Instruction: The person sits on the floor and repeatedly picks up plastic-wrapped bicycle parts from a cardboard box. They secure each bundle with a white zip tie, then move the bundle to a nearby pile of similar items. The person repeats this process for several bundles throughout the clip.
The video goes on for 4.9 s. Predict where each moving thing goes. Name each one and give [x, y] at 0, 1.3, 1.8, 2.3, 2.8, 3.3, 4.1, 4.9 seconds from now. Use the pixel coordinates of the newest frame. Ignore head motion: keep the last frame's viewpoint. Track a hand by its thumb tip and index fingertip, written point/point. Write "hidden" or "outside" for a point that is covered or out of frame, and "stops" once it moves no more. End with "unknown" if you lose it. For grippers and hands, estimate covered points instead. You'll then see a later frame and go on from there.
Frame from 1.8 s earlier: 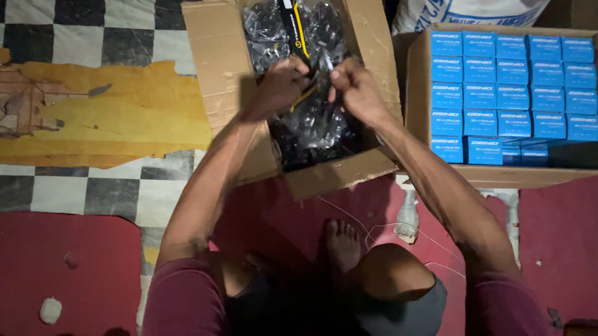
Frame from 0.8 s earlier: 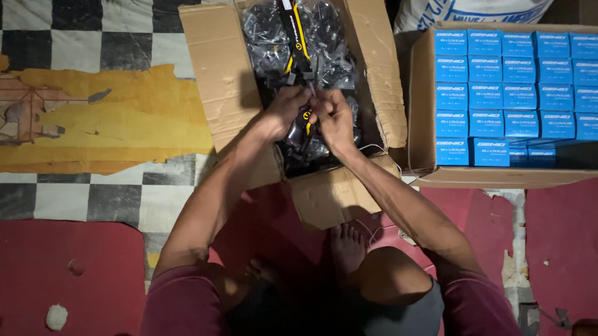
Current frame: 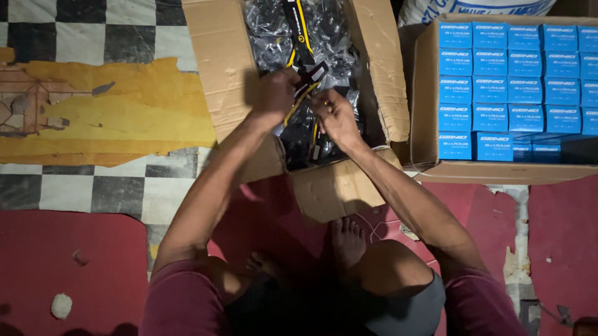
bundle of bagged bicycle parts: [304, 107] [319, 127] [319, 130] [321, 133] [315, 131] [315, 133] [317, 132] [328, 121]
left hand: [290, 83]/[301, 76] [317, 106]/[318, 95] [320, 105]/[319, 96] [325, 104]/[322, 97] [311, 100]/[315, 94] [313, 109]/[314, 106] [315, 107]/[316, 108] [321, 70]/[320, 75]
right hand: [315, 103]/[314, 103] [326, 107]/[329, 117] [326, 107]/[328, 114] [325, 106]/[328, 116] [325, 107]/[323, 115] [318, 106]/[321, 118] [328, 113]/[328, 116] [351, 84]/[351, 71]

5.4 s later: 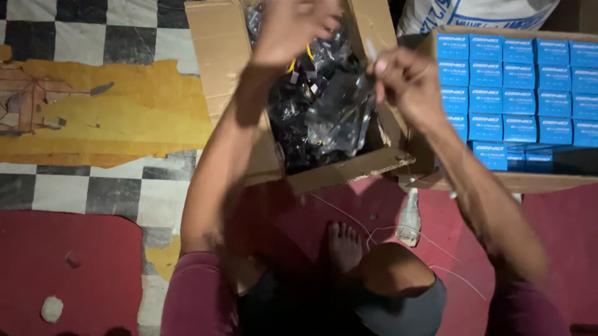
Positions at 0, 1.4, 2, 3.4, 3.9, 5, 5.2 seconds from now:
white zip tie: [371, 52] [350, 63] hidden [400, 163] [403, 152] [395, 143] [403, 138]
bundle of bagged bicycle parts: [336, 117] [339, 130] [331, 143] stops
bagged bicycle part with black-yellow card: [313, 58] [321, 52] [312, 98] [312, 103] stops
left hand: [330, 18]/[335, 2] [293, 31]/[301, 33] [311, 94]/[316, 96] [309, 109]/[309, 95] [311, 111]/[311, 97] [307, 102]/[310, 98] [307, 102]/[309, 99]
right hand: [381, 65]/[373, 73] [351, 59]/[350, 66] [321, 97]/[322, 102] [324, 104]/[319, 108] [323, 105]/[327, 115] [316, 104]/[320, 114] [314, 103]/[317, 111]

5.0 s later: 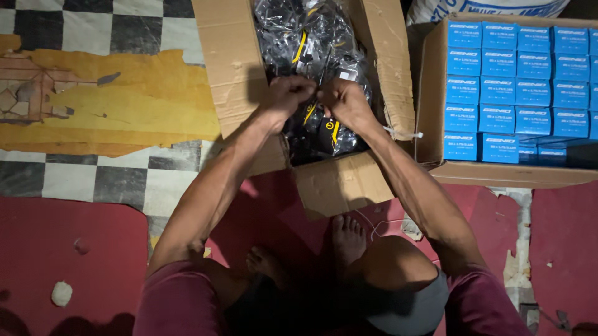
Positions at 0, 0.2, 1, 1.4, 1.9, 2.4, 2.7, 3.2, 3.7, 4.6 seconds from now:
white zip tie: [402, 133] [410, 129] [422, 121] [369, 69] [358, 43] [388, 56] [388, 30] [365, 10] [358, 7] [318, 32]
bundle of bagged bicycle parts: [334, 136] [335, 136] [340, 127] [344, 119] [342, 118] [353, 112] [349, 109] [350, 99] [348, 101] [342, 112]
bagged bicycle part with black-yellow card: [316, 95] [318, 95] [315, 102] [335, 100] [320, 95] [325, 90] [323, 92] [318, 88] [321, 92] [313, 107]
bagged bicycle part with black-yellow card: hidden hidden hidden hidden hidden [298, 13] [295, 5] [327, 7] [314, 45] [318, 45]
left hand: [312, 92]/[315, 87] [312, 92]/[315, 88] [295, 72]/[295, 76] [350, 43]/[353, 42] outside [290, 15]/outside [280, 12]/outside [308, 13]/outside [300, 52]/[304, 39] [318, 39]/[311, 43]
right hand: [321, 93]/[326, 104] [319, 93]/[323, 100] [349, 92]/[350, 84] [375, 51]/[372, 41] [366, 61]/[361, 67] [393, 69]/[386, 71] [386, 42]/[382, 47] [365, 6]/outside [359, 23]/[352, 37] [324, 39]/[325, 41]

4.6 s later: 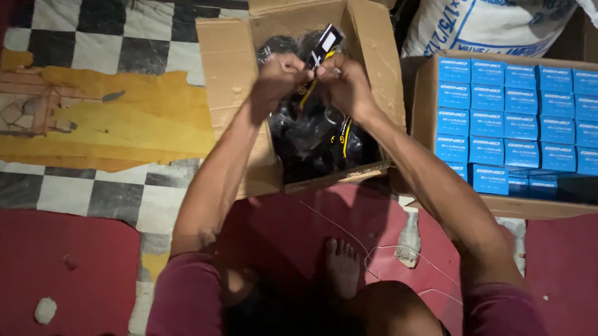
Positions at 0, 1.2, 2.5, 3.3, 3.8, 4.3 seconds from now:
bundle of bagged bicycle parts: [336, 138] [335, 149] [335, 153] stops
bagged bicycle part with black-yellow card: [315, 75] [328, 92] [322, 101] [324, 94] stops
left hand: [315, 70]/[308, 72] [321, 89]/[322, 91] [304, 95]/[303, 97] [312, 101]/[311, 96] stops
right hand: [320, 69]/[321, 72] [328, 101]/[322, 99] [325, 97]/[323, 103] [322, 99]/[320, 103] [321, 100]/[318, 101] [321, 97]/[318, 99]

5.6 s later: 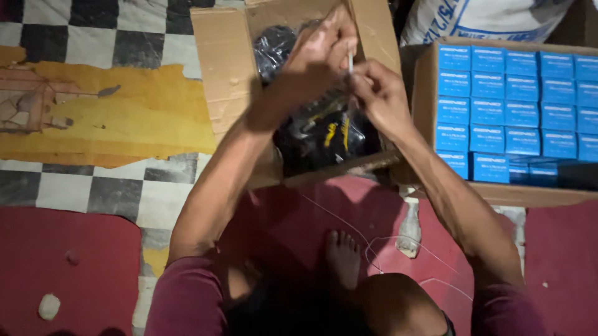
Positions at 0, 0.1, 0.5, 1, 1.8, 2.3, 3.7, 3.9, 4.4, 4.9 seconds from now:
white zip tie: [350, 63] [357, 64] [368, 131] [395, 158] [348, 112] [330, 109] [322, 111] [320, 114] [316, 82] hidden
bundle of bagged bicycle parts: [336, 135] [335, 132] [342, 140] [350, 147] [334, 134] [331, 137] [329, 144] stops
bagged bicycle part with black-yellow card: [322, 98] [323, 92] [338, 100] [349, 116] [313, 105] [308, 119] hidden hidden hidden hidden
bagged bicycle part with black-yellow card: [276, 49] [276, 49] [276, 51] [278, 51] [304, 30] [310, 65] [323, 61] stops
left hand: [353, 35]/[350, 38] [324, 28]/[324, 29] [310, 83]/[304, 57] [302, 75]/[306, 51] [273, 14]/[272, 7] [291, 67]/[294, 56] [316, 82]/[316, 81] [312, 87]/[312, 76] [312, 84]/[307, 74] [308, 81]/[310, 72]
right hand: [352, 74]/[350, 76] [364, 83]/[362, 90] [382, 140]/[379, 142] [428, 157]/[422, 158] [352, 70]/[349, 74] [330, 60]/[329, 63] [327, 67]/[322, 73] [324, 69]/[320, 76] [325, 84]/[325, 83] [321, 83]/[316, 85]

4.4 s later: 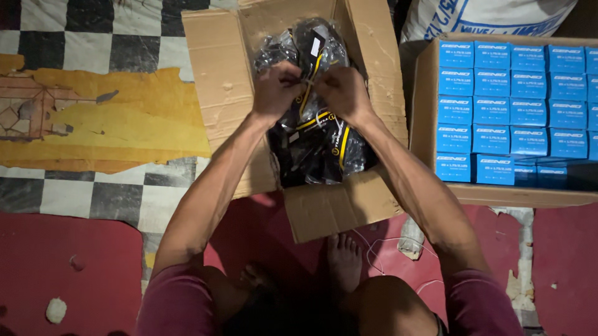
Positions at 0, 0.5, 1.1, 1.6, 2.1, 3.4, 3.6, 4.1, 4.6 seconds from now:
white zip tie: [311, 84] hidden hidden [379, 103] [349, 57] [384, 174] [385, 172] [377, 155] [372, 122]
bundle of bagged bicycle parts: [329, 145] [328, 145] [329, 148] [331, 144] [334, 135] [348, 153] [350, 152] [342, 143] [342, 138]
bagged bicycle part with black-yellow card: [316, 67] [317, 66] [319, 65] [316, 65] [317, 96] [354, 112] [355, 109] [348, 101] [343, 91]
left hand: [306, 86]/[302, 75] [302, 83]/[304, 73] [299, 80]/[303, 72] [297, 73]/[298, 72] [339, 46]/[341, 33] [328, 67]/[344, 56] [330, 68]/[338, 57] [263, 65]/[296, 43] [331, 52]/[338, 44]
right hand: [320, 85]/[320, 85] [315, 85]/[310, 87] [314, 83]/[312, 88] [318, 76]/[313, 82] [349, 71]/[344, 83] [411, 190]/[401, 189] [413, 188]/[404, 188] [405, 163]/[394, 167] [377, 136]/[371, 134]

